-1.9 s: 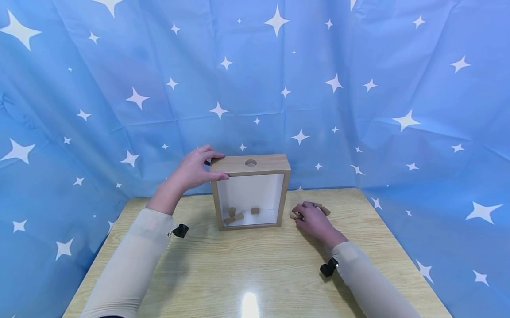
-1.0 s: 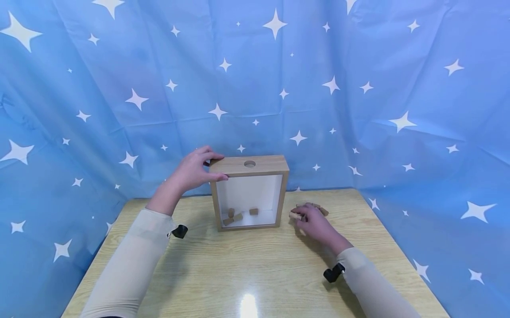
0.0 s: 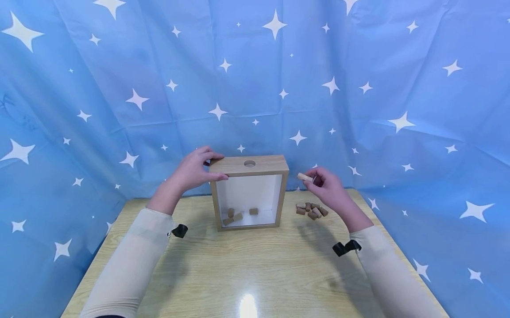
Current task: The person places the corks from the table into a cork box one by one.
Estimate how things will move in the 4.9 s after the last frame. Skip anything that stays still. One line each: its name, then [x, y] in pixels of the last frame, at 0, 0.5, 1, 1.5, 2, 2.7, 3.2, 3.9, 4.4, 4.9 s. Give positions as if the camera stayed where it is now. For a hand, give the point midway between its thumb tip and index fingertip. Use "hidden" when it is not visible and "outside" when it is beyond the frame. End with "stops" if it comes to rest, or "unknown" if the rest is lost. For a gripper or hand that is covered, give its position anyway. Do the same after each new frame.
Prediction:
pale wine cork: [305, 178] [297, 160] [281, 156] [265, 154] [256, 156] [252, 156] [237, 214] stops
right hand: [311, 181] [302, 164] [287, 159] [272, 156] [260, 158] [253, 159] [267, 161] [318, 184] [330, 203] [332, 207]

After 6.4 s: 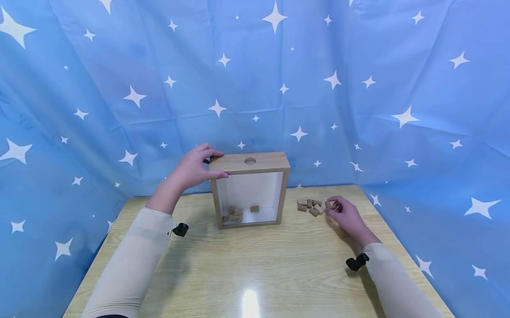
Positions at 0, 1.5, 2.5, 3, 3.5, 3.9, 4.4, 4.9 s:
brown wine cork: [329, 205] [312, 169] [269, 153] [250, 156] [245, 159] [237, 212] stops
right hand: [334, 206] [318, 171] [277, 153] [260, 155] [255, 158] [258, 156] [294, 156] [318, 177]

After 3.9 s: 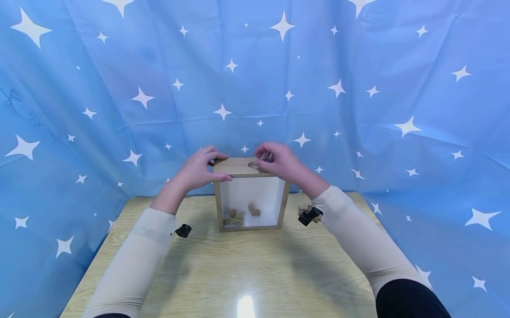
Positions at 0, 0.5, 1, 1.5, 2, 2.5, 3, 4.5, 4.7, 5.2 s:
tan wine cork: [314, 217] [314, 217] [314, 217] [314, 217] [315, 217] [315, 217] [314, 219] [307, 199] [307, 195] [308, 183]
right hand: [262, 160] [298, 161] [320, 183] [322, 207] [320, 215] [320, 219] [321, 222] [310, 197] [310, 193] [311, 181]

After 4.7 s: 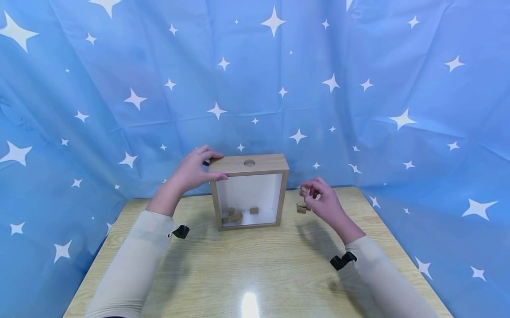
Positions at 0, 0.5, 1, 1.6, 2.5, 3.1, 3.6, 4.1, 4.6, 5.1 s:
tan wine cork: [304, 192] [305, 179] [302, 167] [280, 158] [251, 158] [249, 162] [237, 212] stops
right hand: [308, 190] [307, 177] [305, 166] [286, 158] [256, 158] [255, 160] [266, 161] [297, 167] [314, 183] [323, 200]

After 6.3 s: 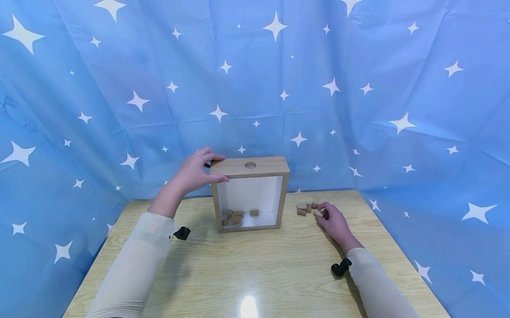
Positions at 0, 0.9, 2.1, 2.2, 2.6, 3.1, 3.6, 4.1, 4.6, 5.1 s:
pale wine cork: [318, 213] [316, 201] [295, 161] [292, 159] [280, 157] [262, 157] [253, 163] [251, 165] [246, 212] [246, 212]
right hand: [324, 213] [321, 202] [303, 161] [301, 159] [289, 155] [270, 152] [259, 161] [257, 163] [272, 161] [308, 172]

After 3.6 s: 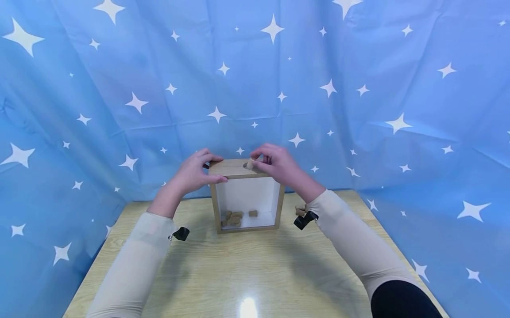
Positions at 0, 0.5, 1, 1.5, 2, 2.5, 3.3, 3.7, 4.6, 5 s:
pale wine cork: [251, 163] [249, 166] [244, 212] stops
brown wine cork: [300, 213] [300, 213] [300, 213] [300, 213] [300, 213] [300, 213] [300, 212] [300, 213] [297, 208] [295, 200]
right hand: [257, 161] [256, 164] [270, 161] [306, 172] [309, 196] [307, 206] [304, 212] [304, 214] [301, 209] [300, 201]

